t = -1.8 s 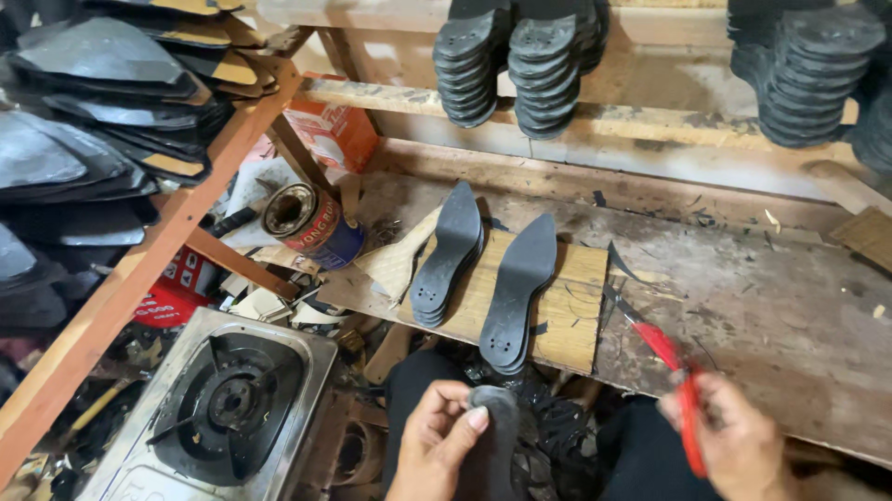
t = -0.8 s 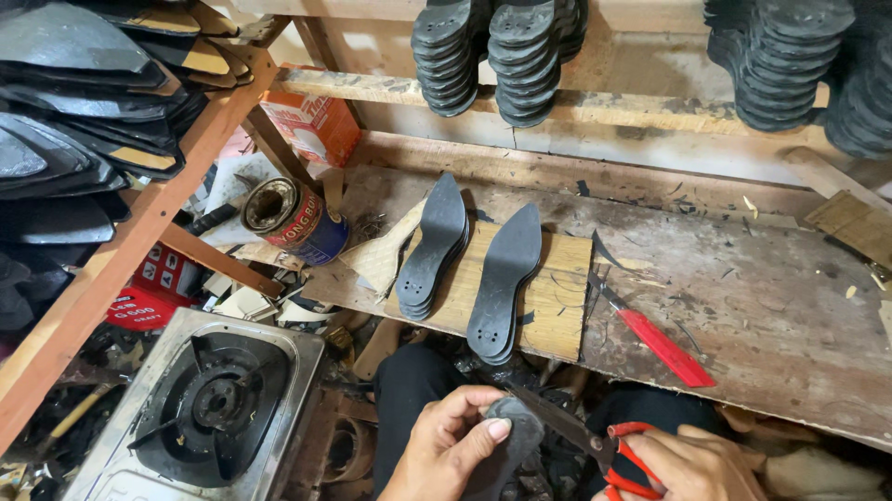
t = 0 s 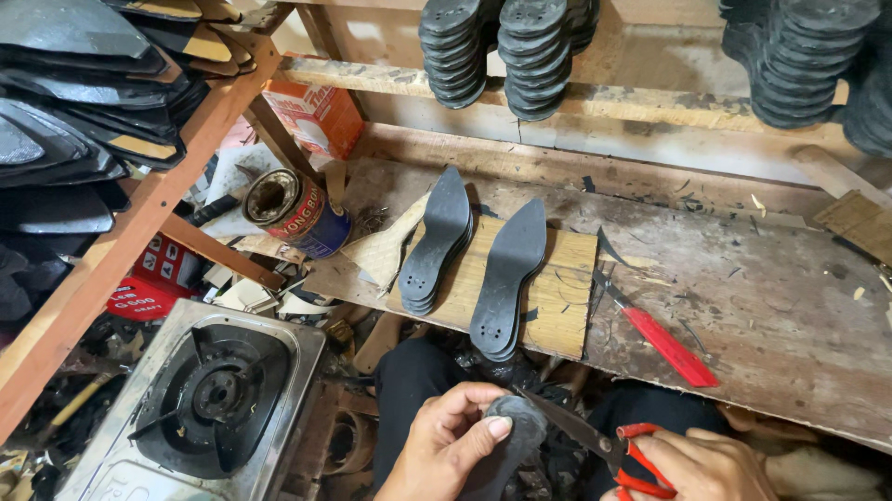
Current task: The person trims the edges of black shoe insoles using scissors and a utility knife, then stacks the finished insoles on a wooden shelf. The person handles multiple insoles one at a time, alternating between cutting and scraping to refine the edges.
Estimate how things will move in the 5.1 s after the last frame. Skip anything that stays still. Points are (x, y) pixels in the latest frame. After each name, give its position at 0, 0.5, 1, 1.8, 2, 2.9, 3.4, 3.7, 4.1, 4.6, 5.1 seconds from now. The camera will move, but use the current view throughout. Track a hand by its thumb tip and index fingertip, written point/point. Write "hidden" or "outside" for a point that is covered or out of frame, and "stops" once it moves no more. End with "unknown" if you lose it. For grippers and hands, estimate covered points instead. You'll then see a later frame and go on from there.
red-handled scissors: (613, 452) (619, 453) (613, 447) (725, 307) stops
red utility knife: (661, 337) (661, 337) (661, 337) (661, 337) (661, 337) (564, 394) (573, 424) (571, 416) (587, 393) (663, 348) (652, 372)
black shoe insole: (507, 448) (504, 445) (505, 440) (437, 336) (446, 343) (494, 370) (523, 378) (531, 386) (542, 399) (532, 408) (559, 413)
left hand: (502, 424)/(509, 403) (499, 428)/(503, 374) (498, 423)/(503, 378) (463, 397)/(454, 355) (452, 365)/(455, 334) (491, 357)/(511, 341) (517, 372)/(535, 347) (518, 388)/(543, 357) (520, 410)/(549, 377) (506, 437)/(561, 412) (524, 422)/(582, 437)
right hand: (622, 493)/(636, 442) (645, 496)/(657, 440) (635, 491)/(645, 433) (724, 327)/(755, 323) (698, 325)/(713, 310) (581, 423)/(569, 385) (573, 444)/(560, 411) (571, 433)/(560, 401) (574, 413)/(567, 377) (651, 347)/(649, 317) (612, 372)/(618, 365)

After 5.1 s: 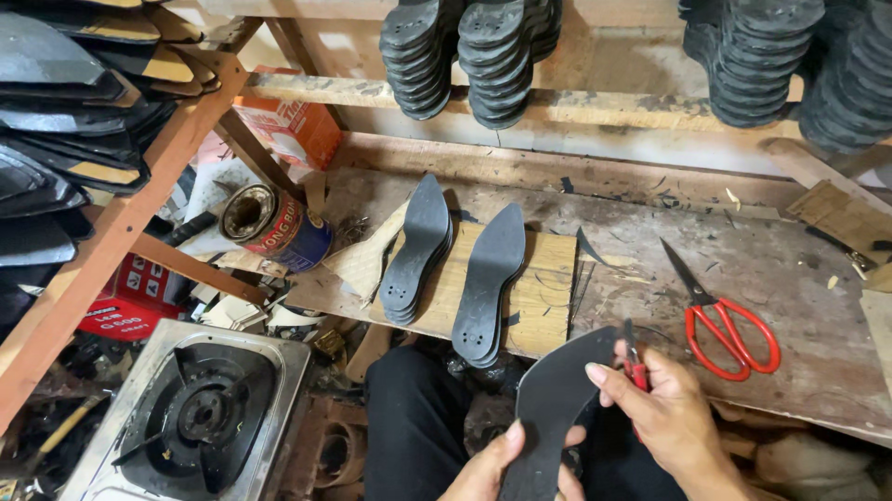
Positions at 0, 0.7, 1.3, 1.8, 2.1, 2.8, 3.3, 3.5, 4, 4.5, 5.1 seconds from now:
red-handled scissors: (708, 309) (708, 309) (708, 309) (708, 309) (708, 309) (708, 309) (707, 307) (725, 304) (672, 385) (610, 438) (618, 451)
red utility knife: (636, 370) (634, 476) (553, 491) (595, 405) (611, 352) (637, 308) (662, 319) stops
black shoe insole: (548, 415) (508, 430) (516, 435) (557, 451) (497, 423) (488, 417) (498, 422) (491, 417) (516, 403) (510, 425) (518, 425)
left hand: (513, 426)/(572, 438) (508, 409)/(487, 338) (504, 379)/(499, 336) (541, 423)/(541, 368) (478, 366)/(466, 326) (462, 362)/(443, 323) (484, 378)/(477, 343) (481, 374)/(482, 343) (512, 392)/(499, 333) (516, 414)/(497, 334) (518, 423)/(503, 336)
right hand: (598, 372)/(604, 364) (592, 476)/(586, 433) (560, 491)/(546, 460) (588, 415)/(583, 376) (600, 348)/(610, 321) (654, 315)/(668, 293) (711, 332)/(741, 303) (728, 323)/(750, 291) (680, 412)/(666, 398) (618, 491)/(638, 429) (639, 494)/(648, 439)

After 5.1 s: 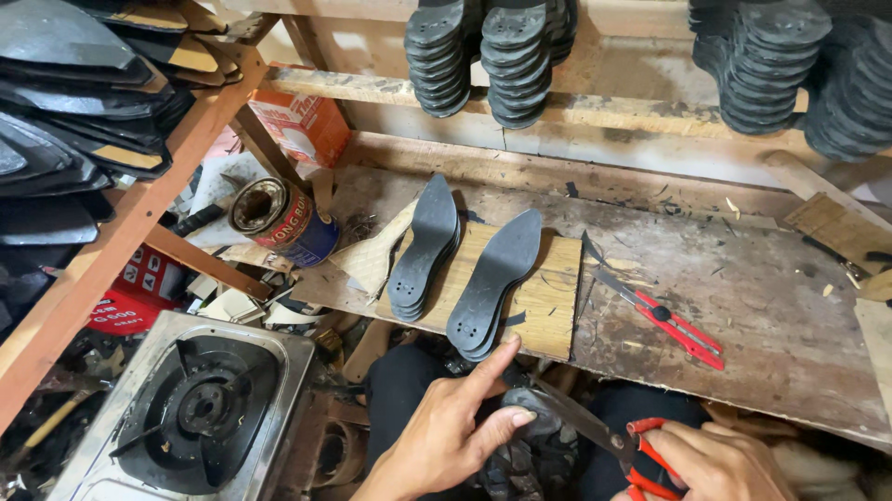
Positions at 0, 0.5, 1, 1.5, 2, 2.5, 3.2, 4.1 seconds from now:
red-handled scissors: (623, 448) (625, 451) (626, 453) (637, 469) (630, 471) (629, 468) (730, 278) (727, 284)
black shoe insole: (524, 422) (523, 420) (519, 423) (477, 433) (468, 440) (469, 441) (480, 433) (424, 245)
left hand: (524, 419)/(510, 334) (524, 423)/(511, 340) (521, 430)/(511, 343) (516, 446)/(526, 357) (514, 456)/(528, 367) (507, 453)/(522, 368) (473, 364)/(479, 354) (373, 321)/(398, 291)
right hand: (637, 495)/(647, 442) (660, 482)/(655, 442) (665, 479)/(667, 439) (684, 488)/(676, 458) (682, 484)/(672, 455) (673, 483)/(670, 454) (712, 289)/(739, 307) (705, 309)/(724, 317)

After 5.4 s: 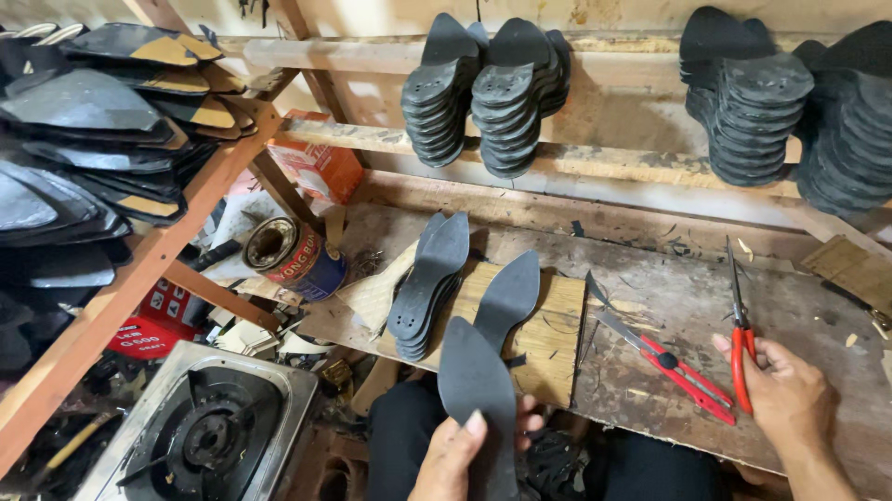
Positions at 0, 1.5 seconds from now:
red-handled scissors: (740, 324) (721, 437)
black shoe insole: (484, 411) (541, 446)
left hand: (482, 416)/(509, 396) (460, 421)/(468, 408)
right hand: (722, 348)/(743, 359) (652, 464)/(665, 450)

